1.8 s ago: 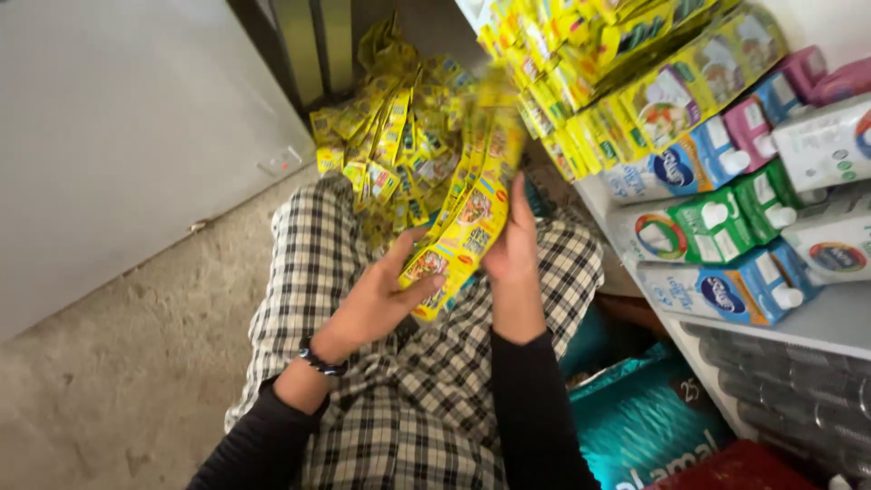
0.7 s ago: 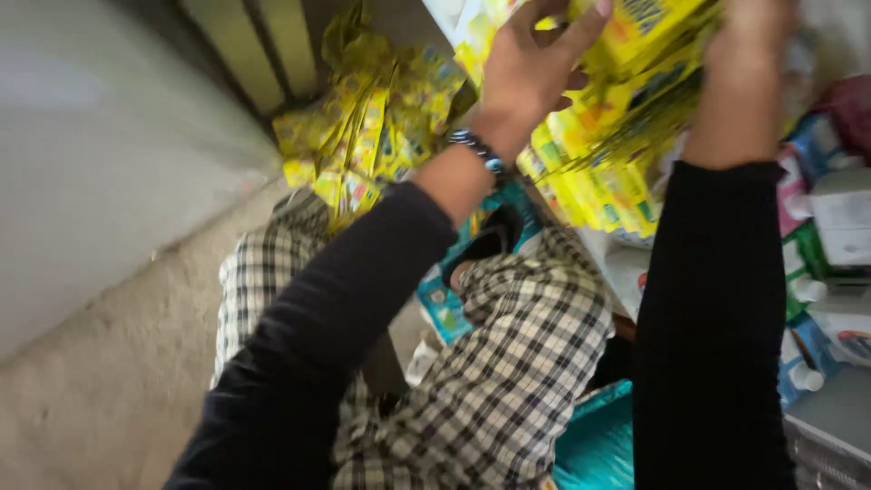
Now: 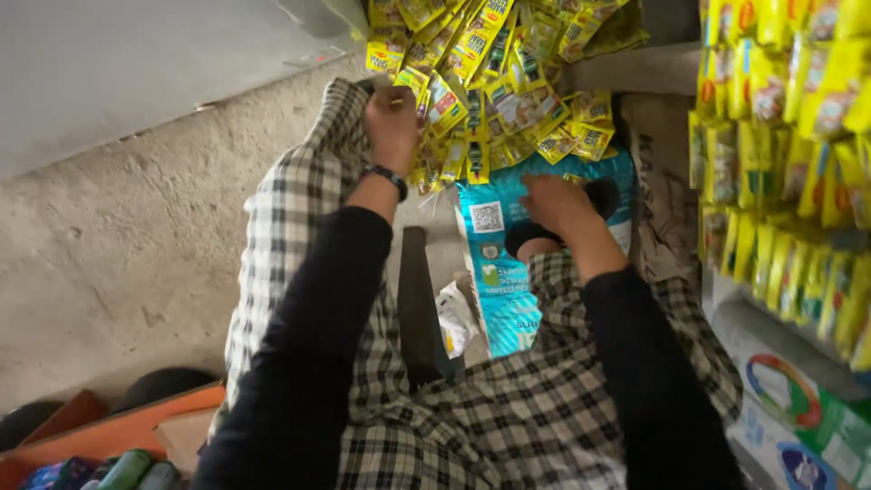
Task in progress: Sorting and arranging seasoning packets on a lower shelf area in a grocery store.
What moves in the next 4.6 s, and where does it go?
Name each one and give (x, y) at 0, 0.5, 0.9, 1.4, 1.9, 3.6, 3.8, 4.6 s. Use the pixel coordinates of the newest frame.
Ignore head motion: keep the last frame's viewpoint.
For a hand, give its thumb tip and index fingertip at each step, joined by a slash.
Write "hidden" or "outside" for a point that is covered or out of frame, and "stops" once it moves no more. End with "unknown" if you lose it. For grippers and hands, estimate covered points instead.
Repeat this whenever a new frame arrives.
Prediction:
yellow Magic Sarap sachet strip: (478, 37) (478, 37) (478, 37) (480, 38) (510, 127) (567, 489) (534, 442) (407, 425)
left hand: (414, 92)/(413, 92) (429, 111)/(419, 111) (442, 83)/(434, 81) (453, 93)/(443, 74) (469, 233)/(476, 219) (626, 480)/(628, 460) (539, 442)/(522, 395) (281, 420)/(282, 396)
right hand: (523, 199)/(524, 180) (471, 128)/(467, 124) (491, 30)/(505, 2) (470, 93)/(473, 78) (503, 204)/(493, 199) (547, 443)/(551, 416) (560, 428)/(561, 398) (325, 476)/(314, 453)

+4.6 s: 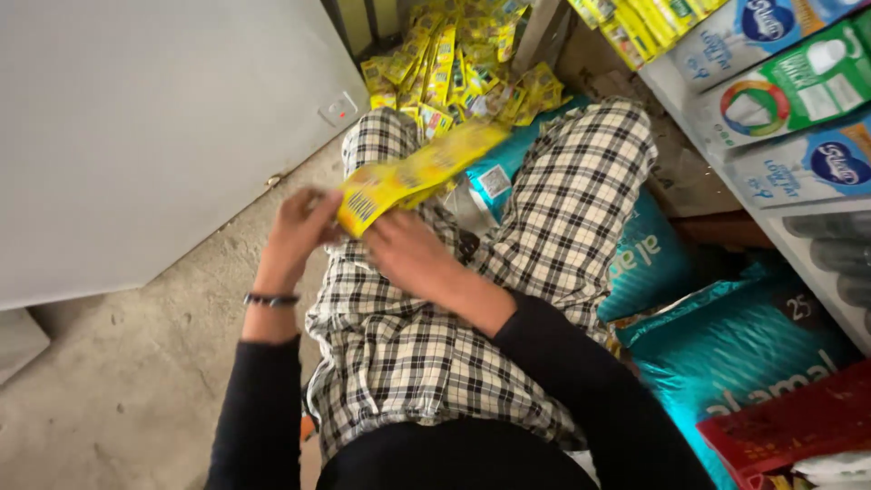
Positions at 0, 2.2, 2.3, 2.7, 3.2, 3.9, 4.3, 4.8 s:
yellow Magic Sarap sachet strip: (422, 170) outside outside hidden hidden hidden hidden hidden
left hand: (338, 198)/(338, 200) outside outside outside (438, 122)/(435, 126) (415, 84)/(409, 85) (421, 88)/(393, 84) (431, 91)/(414, 96)

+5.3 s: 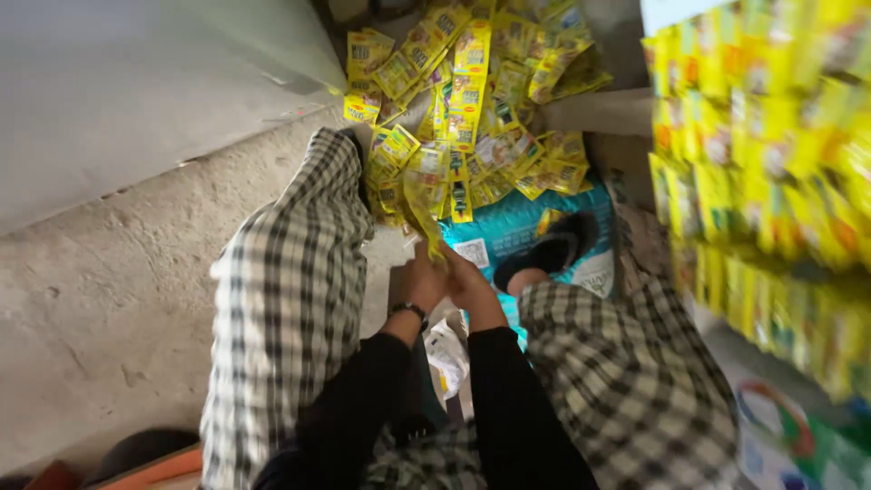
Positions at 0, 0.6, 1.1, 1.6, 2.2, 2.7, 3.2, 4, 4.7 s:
yellow Magic Sarap sachet strip: (426, 191) (619, 358) outside outside hidden hidden hidden hidden hidden
yellow Magic Sarap sachet strip: (467, 88) (467, 88) (467, 88) (467, 88) (467, 88) (467, 88) (467, 88) (469, 118) (504, 271)
left hand: (443, 260)/(427, 245) (492, 446)/(486, 393) (640, 444)/(624, 400) outside (579, 277)/(568, 268) (476, 260)/(468, 258) (453, 213)/(448, 215) (432, 176)/(419, 177) (499, 293)/(489, 240)
right hand: (441, 244)/(425, 256) (704, 333)/(726, 280) outside outside (738, 318)/(738, 292) (530, 299)/(536, 279) (495, 204)/(498, 192) (459, 194)/(457, 189) (515, 220)/(500, 214)

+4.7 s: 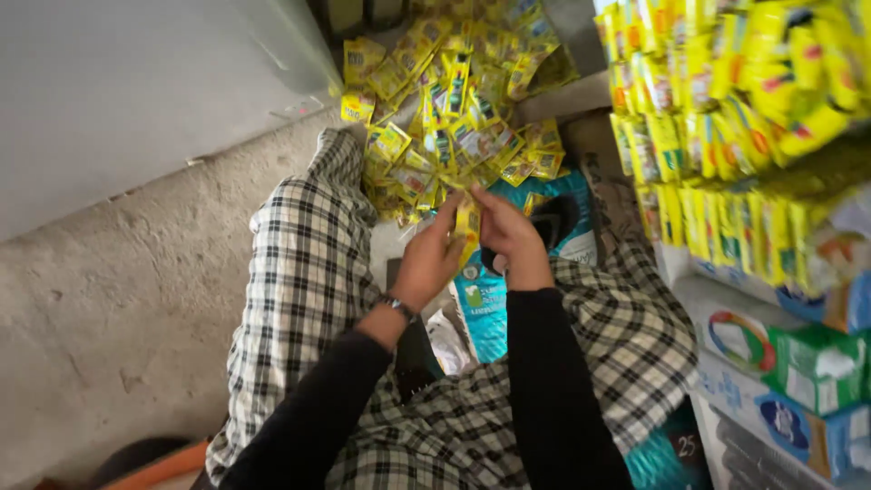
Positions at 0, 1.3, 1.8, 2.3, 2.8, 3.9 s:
yellow Magic Sarap sachet strip: (465, 218) outside hidden hidden hidden hidden
yellow Magic Sarap sachet strip: (358, 88) (358, 88) (358, 88) (358, 88) (358, 88) (425, 183)
left hand: (463, 239)/(450, 189) outside (487, 65)/(477, 69) (418, 157)/(413, 161) (349, 129)/(325, 122) (434, 224)/(432, 208)
right hand: (477, 183)/(463, 180) outside (534, 184)/(533, 156) (495, 193)/(497, 180) (402, 148)/(400, 141) (443, 187)/(425, 198)

